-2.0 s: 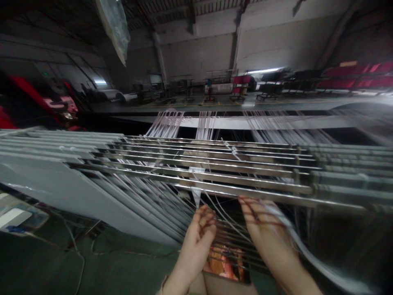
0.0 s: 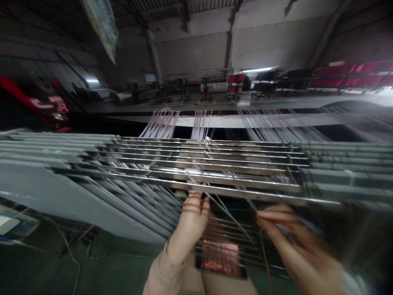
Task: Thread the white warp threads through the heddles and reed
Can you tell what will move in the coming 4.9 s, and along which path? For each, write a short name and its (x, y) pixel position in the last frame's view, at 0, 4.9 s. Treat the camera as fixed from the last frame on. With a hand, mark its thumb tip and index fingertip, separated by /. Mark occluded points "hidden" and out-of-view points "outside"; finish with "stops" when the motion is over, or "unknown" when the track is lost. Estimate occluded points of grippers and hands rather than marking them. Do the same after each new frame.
bundle of white warp threads: (344, 275) (345, 260)
right hand: (260, 220)/(256, 216) (272, 214)/(269, 215)

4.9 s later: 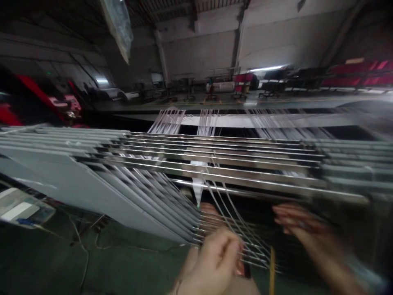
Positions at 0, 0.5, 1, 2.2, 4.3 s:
bundle of white warp threads: (353, 262) (322, 254) (322, 246) (316, 250) (344, 275)
right hand: (277, 214)/(274, 214) (245, 218)/(238, 220) (263, 236)/(250, 225) (252, 230)/(248, 227) (279, 210)/(270, 206)

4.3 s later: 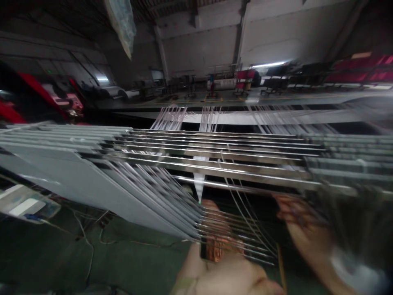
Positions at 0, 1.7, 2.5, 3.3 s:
bundle of white warp threads: (347, 269) (317, 246) hidden (308, 243)
left hand: (267, 262)/(266, 266) (235, 230)/(246, 237) (206, 236)/(203, 222) (208, 200)/(210, 187)
right hand: (281, 206)/(273, 202) (248, 221)/(240, 221) unknown

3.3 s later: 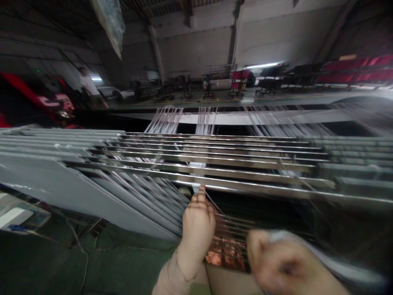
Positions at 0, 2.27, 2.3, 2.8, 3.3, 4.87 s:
bundle of white warp threads: (310, 248) (312, 253) (306, 253) (315, 251) (325, 249) (318, 241)
left hand: (207, 204)/(208, 190) (223, 235)/(226, 236) (222, 231)/(224, 230) (190, 229)/(184, 202) (216, 192)/(213, 192) (220, 206)/(224, 199)
right hand: (250, 255)/(244, 253) (255, 234)/(249, 237) (250, 238)/(244, 240) unknown

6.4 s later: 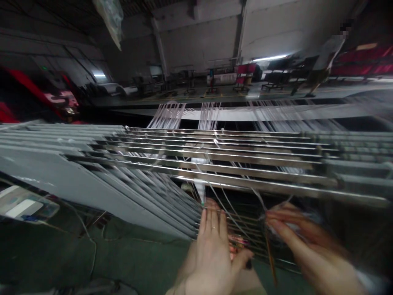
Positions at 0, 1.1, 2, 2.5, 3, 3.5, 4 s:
bundle of white warp threads: (356, 270) (311, 239) (303, 231) (317, 242) (301, 232) (307, 243) (330, 243)
left hand: (250, 254)/(226, 211) (234, 223)/(227, 201) (220, 205)/(227, 206) (214, 202)/(217, 189) (220, 206)/(226, 206) (233, 236)/(241, 246) (214, 192)/(218, 188)
right hand: (275, 222)/(266, 221) (251, 201)/(245, 195) (236, 195)/(234, 195) (255, 215)/(243, 206) (231, 199)/(225, 199) (236, 221)/(231, 216) (266, 238)/(251, 227)

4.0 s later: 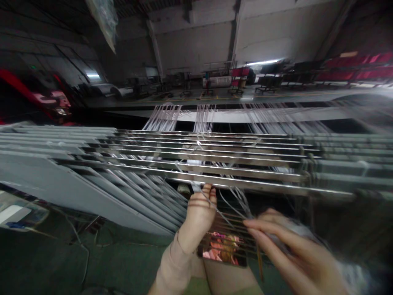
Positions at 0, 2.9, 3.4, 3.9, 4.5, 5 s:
yellow wooden stick: (259, 259) (257, 248) (176, 257) (262, 271) stops
bundle of white warp threads: (313, 238) (358, 289) (358, 289) (331, 264) (306, 241) (321, 246)
left hand: (210, 193)/(214, 189) (263, 257)/(268, 281) (182, 274)/(182, 294) unknown

